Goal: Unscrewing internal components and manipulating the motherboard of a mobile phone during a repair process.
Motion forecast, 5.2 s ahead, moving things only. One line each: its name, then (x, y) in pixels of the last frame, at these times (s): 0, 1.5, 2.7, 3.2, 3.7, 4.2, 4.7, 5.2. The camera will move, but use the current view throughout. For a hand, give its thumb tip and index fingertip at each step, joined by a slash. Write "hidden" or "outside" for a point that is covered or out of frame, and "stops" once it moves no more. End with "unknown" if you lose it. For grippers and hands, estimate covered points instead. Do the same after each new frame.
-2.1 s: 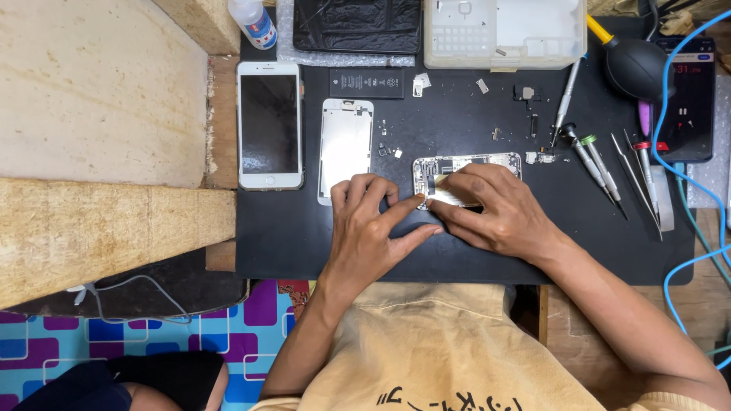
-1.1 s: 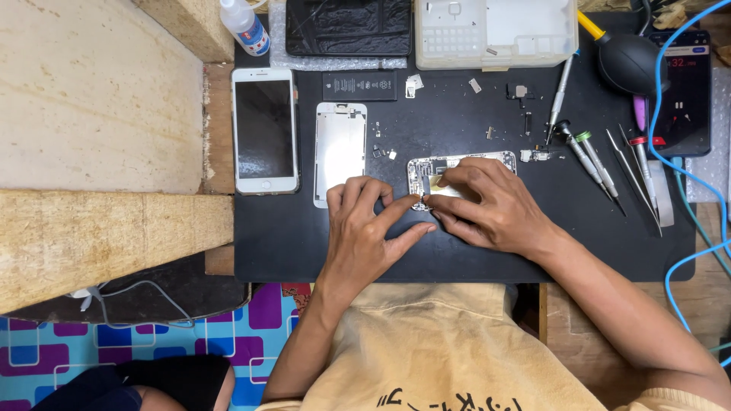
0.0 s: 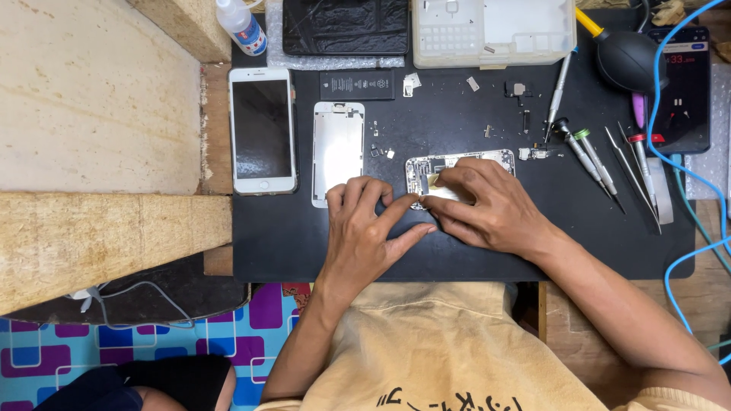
right hand: (434, 206)/(429, 204) (433, 209)/(426, 203) (435, 209)/(425, 205) (432, 207)/(425, 195) (432, 208)/(427, 191) (432, 206)/(427, 172) (403, 155)/(396, 148) (381, 154)/(380, 149)

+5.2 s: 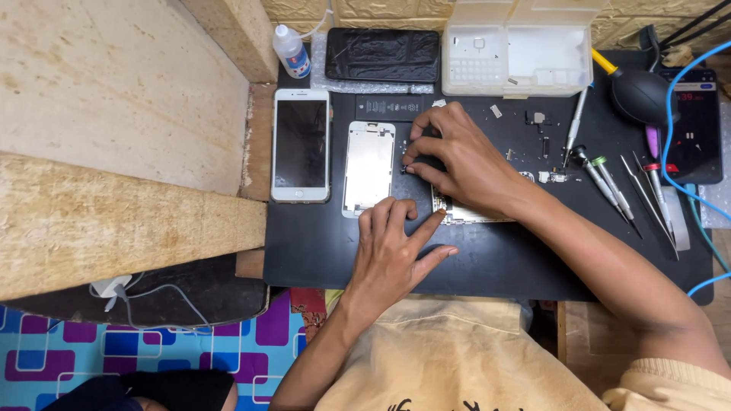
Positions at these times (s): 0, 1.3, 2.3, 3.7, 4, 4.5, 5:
small camera module with flex connector: (405, 169) (441, 186) stops
right hand: (410, 170)/(410, 165) (452, 197)/(447, 191) (446, 191)/(441, 188) (438, 186)/(440, 180) (441, 189)/(442, 184) (440, 186)/(445, 185) (438, 192)/(442, 190)

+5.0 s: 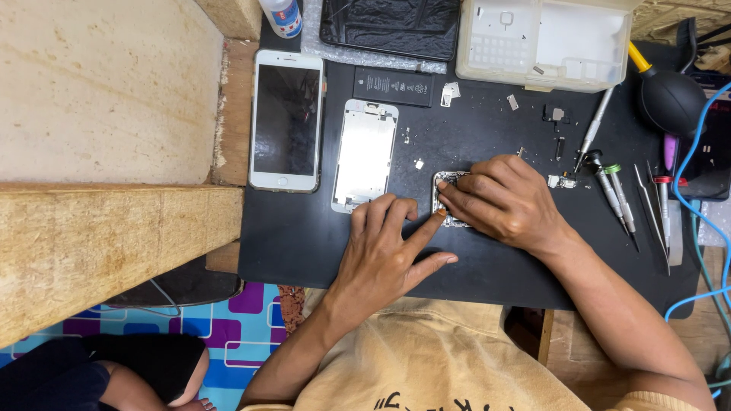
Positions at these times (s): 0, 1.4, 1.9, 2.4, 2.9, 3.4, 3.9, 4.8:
left hand: (452, 257)/(440, 217) (454, 257)/(440, 217) (454, 258)/(441, 218) (467, 250)/(442, 198) (468, 243)/(443, 194) (466, 235)/(442, 192) stops
right hand: (443, 195)/(447, 192) (441, 193)/(448, 191) (443, 198)/(448, 197) (451, 195)/(449, 194) (460, 189)/(457, 187) (454, 193)/(457, 191) stops

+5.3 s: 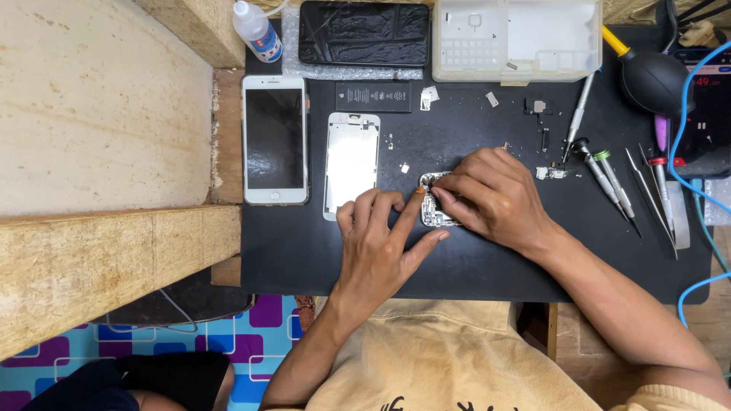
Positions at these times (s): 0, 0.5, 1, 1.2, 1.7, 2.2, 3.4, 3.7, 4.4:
left hand: (445, 231)/(423, 193) (441, 231)/(421, 195) (438, 230)/(420, 194) (430, 223)/(418, 195) (426, 224)/(421, 200) (427, 223)/(420, 199) (428, 207)/(421, 187) (436, 213)/(424, 188) (428, 215)/(419, 193)

